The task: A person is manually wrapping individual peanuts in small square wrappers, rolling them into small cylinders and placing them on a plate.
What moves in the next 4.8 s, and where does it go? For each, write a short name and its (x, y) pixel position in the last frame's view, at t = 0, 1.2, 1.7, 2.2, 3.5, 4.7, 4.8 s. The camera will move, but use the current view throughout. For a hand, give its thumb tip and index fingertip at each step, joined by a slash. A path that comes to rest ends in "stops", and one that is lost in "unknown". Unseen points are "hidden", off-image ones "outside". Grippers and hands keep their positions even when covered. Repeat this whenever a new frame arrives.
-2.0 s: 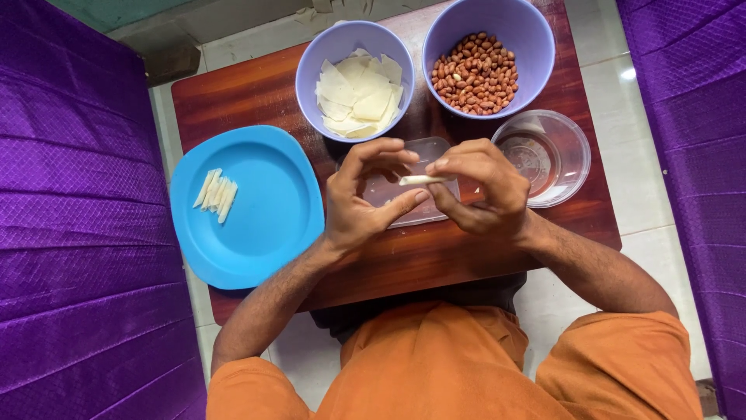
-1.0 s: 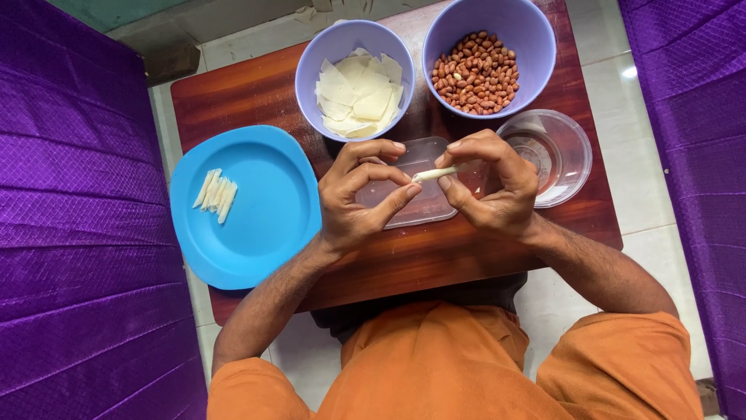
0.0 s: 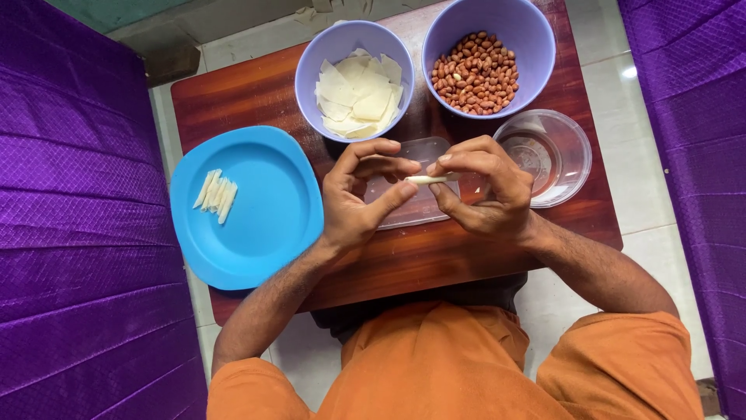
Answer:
rolled white wrapper cylinder: (428, 180) (425, 182) (421, 180) (420, 180) (413, 179) (408, 177) (408, 175)

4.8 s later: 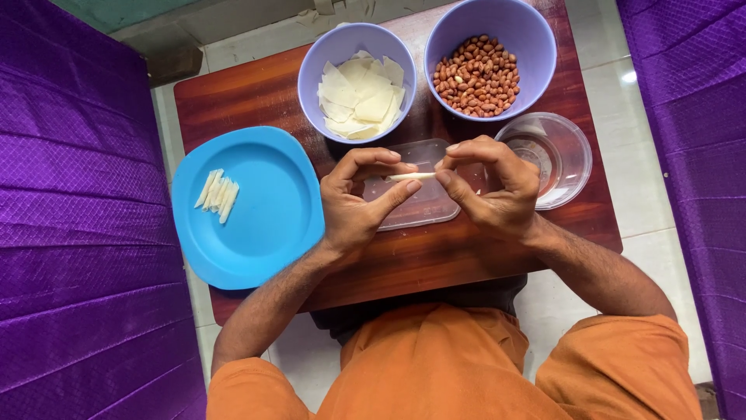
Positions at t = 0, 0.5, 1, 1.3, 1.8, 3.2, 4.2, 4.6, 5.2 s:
rolled white wrapper cylinder: (411, 176) (420, 179) (420, 181) (420, 182) (421, 181) (408, 173) (398, 174) (394, 177) (407, 175)
left hand: (422, 186)/(399, 160) (424, 187)/(407, 168) (421, 183)/(410, 172) (421, 184)/(411, 174) (422, 185)/(409, 168) (417, 181)/(408, 163) (404, 174)/(400, 169) (400, 174)/(396, 171) (412, 179)/(403, 158)
right hand: (438, 170)/(448, 151) (425, 185)/(434, 146) (431, 181)/(434, 148) (431, 182)/(437, 147) (432, 181)/(441, 149) (422, 175)/(423, 166) (416, 181)/(413, 166) (422, 181)/(420, 165) (423, 181)/(424, 167)

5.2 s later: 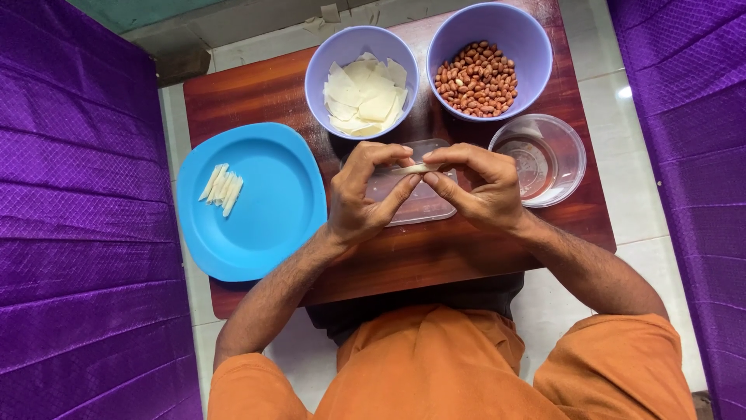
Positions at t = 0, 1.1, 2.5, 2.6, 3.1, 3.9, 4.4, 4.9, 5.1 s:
rolled white wrapper cylinder: (413, 169) (396, 186) (222, 218) (221, 217) (221, 209) (220, 205) (218, 203) (219, 194) (213, 201)
left hand: (417, 173)/(409, 152) (391, 189)/(390, 185) (228, 225)/(221, 220) (227, 225)/(219, 218) (228, 223)/(220, 218) (225, 216)/(214, 216) (236, 206)/(221, 198) (232, 198)/(223, 197) (229, 199)/(221, 196)
right hand: (428, 176)/(429, 162) (409, 186)/(407, 178) (252, 196)/(252, 196) (246, 193)/(250, 193) (239, 188)/(245, 184) (250, 194)/(245, 179) (240, 190)/(245, 183) (242, 185)/(247, 178) (244, 154)/(235, 142)

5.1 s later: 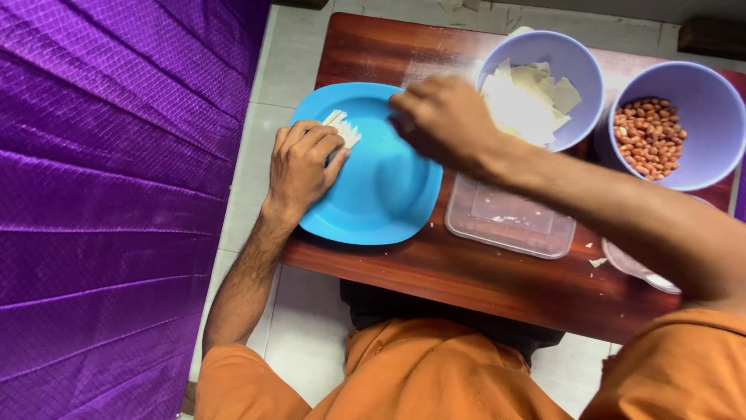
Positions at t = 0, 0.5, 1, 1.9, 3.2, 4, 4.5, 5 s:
square white wrapper sheet: hidden hidden hidden (546, 114) (560, 125) (562, 123) (558, 114) (549, 178)
left hand: (344, 149)/(340, 143) (430, 150)/(428, 143) (498, 128)/(512, 113) (510, 114)/(529, 97) (538, 118)/(562, 82) (534, 130)/(560, 69) (538, 125)/(569, 53) (537, 180)/(541, 135)
right hand: (395, 116)/(394, 100) (528, 149)/(537, 119) (532, 143)/(524, 116) (582, 119)/(567, 101) (582, 112)/(570, 70) (576, 110)/(574, 64) (584, 119)/(602, 59) (563, 187)/(564, 175)

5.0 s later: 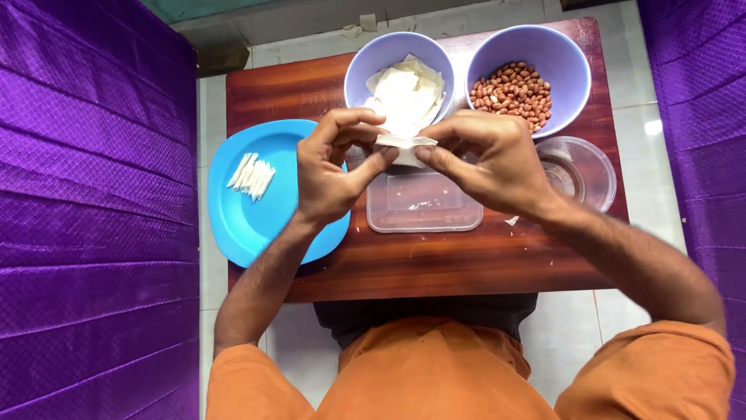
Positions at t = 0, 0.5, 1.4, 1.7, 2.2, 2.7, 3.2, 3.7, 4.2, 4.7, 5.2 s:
square white wrapper sheet: (406, 148) (424, 164) (428, 180) (425, 177) (428, 174) (429, 166) (435, 176) (417, 184) (427, 182) (430, 175) (433, 181)
left hand: (399, 154)/(381, 116) (404, 166)/(404, 163) (418, 191)/(415, 161) (413, 192)/(409, 157) (415, 191)/(407, 153) (420, 195)/(419, 162) (420, 190)/(428, 169) (416, 186)/(415, 179) (418, 187)/(409, 157) (414, 183)/(399, 152) (413, 184)/(401, 157)
right hand: (421, 151)/(418, 142) (446, 180)/(439, 175) (430, 197)/(430, 185) (440, 190)/(445, 168) (451, 180)/(452, 161) (447, 183)/(447, 154) (446, 184)/(449, 149) (433, 196)/(430, 171) (442, 178)/(437, 196) (434, 182)/(437, 194) (448, 174)/(441, 193)

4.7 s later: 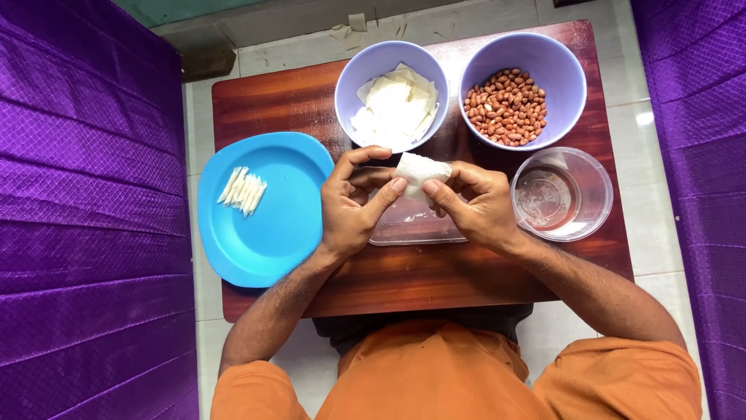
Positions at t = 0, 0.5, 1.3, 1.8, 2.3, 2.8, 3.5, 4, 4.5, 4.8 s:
square white wrapper sheet: (421, 174) (424, 180) (420, 174) (416, 183) (411, 193) (410, 194) (420, 190) (422, 188) stops
left hand: (404, 183)/(388, 152) (403, 184)/(390, 156) (412, 193)/(395, 158) (410, 185)/(390, 159) (397, 187)/(387, 190) (397, 189)/(387, 189) (404, 183)/(394, 169) stops
right hand: (425, 181)/(429, 193) (439, 172)/(433, 191) (437, 172)/(429, 170) (416, 191)/(420, 186) (427, 191)/(431, 197) (427, 190)/(431, 199) (436, 173)/(431, 170) (441, 169)/(435, 170) (449, 157)/(439, 180) (458, 144)/(432, 174)

